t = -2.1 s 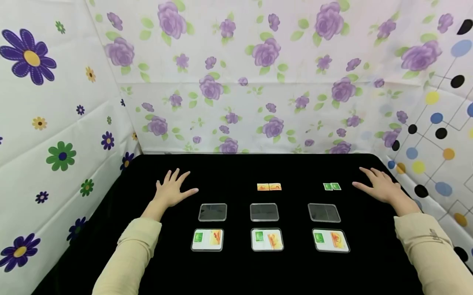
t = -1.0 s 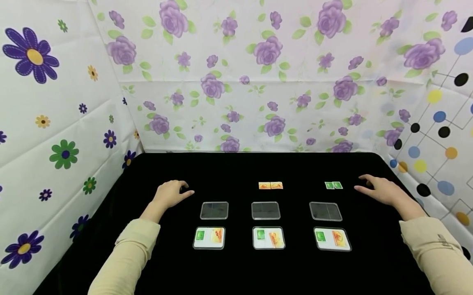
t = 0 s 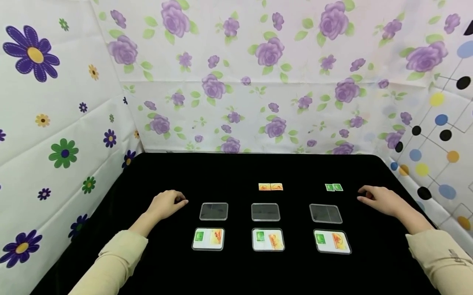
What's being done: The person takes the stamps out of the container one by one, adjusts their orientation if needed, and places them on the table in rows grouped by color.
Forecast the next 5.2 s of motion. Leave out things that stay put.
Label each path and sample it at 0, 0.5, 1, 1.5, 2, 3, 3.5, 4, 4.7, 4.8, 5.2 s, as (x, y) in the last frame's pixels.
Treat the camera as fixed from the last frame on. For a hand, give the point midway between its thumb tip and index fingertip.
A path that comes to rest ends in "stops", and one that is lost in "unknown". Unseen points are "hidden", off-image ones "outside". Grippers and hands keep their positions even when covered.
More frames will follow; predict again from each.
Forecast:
left hand: (185, 200) (182, 209) (185, 218) (188, 228) (193, 233) (198, 237) stops
right hand: (351, 195) (350, 199) (339, 200) (321, 201) (293, 211) (255, 237) (232, 243) (221, 238) (205, 237) (203, 236) (201, 234)

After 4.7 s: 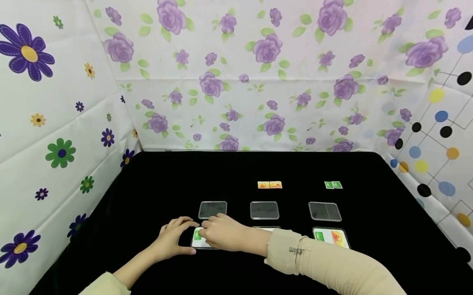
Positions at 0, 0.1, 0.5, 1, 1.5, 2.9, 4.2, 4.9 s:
green stamp: (197, 235) (197, 235) (197, 235) (197, 236) (197, 235) (195, 236) (201, 239) (218, 238)
right hand: (203, 236) (202, 235) (200, 232) (193, 232) (194, 232) (195, 228) (198, 231) (215, 231)

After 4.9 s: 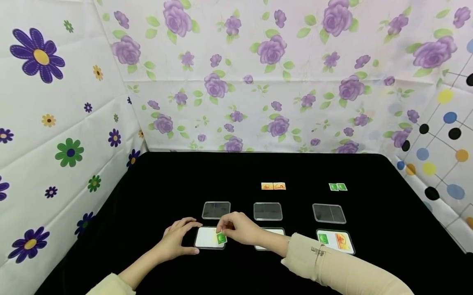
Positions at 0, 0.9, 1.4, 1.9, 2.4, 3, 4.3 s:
green stamp: (221, 238) (260, 220) (283, 208) (303, 190) (315, 183) (322, 184) (325, 186)
right hand: (218, 231) (257, 213) (280, 201) (300, 184) (310, 178) (317, 178) (320, 180)

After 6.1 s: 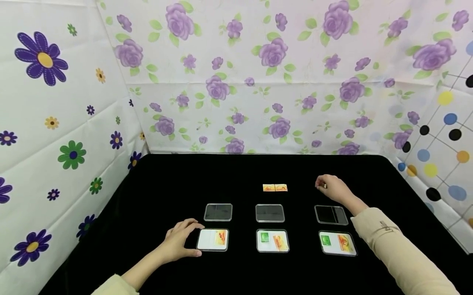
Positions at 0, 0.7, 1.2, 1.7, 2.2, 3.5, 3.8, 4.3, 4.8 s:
right hand: (312, 187) (280, 196) (261, 204) (245, 220) (230, 228) (217, 234) stops

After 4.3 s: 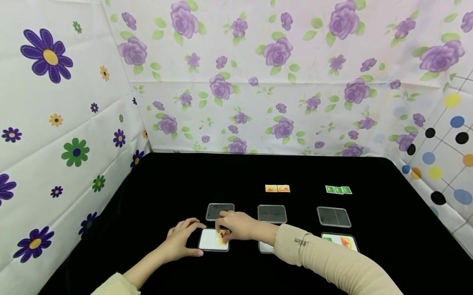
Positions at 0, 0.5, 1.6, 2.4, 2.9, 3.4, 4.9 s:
orange and yellow stamp: (222, 237) (221, 237) (222, 237) (221, 239) (223, 238) (227, 234) (256, 222)
right hand: (218, 234) (218, 234) (216, 233) (218, 229) (220, 229) (225, 224) (256, 216)

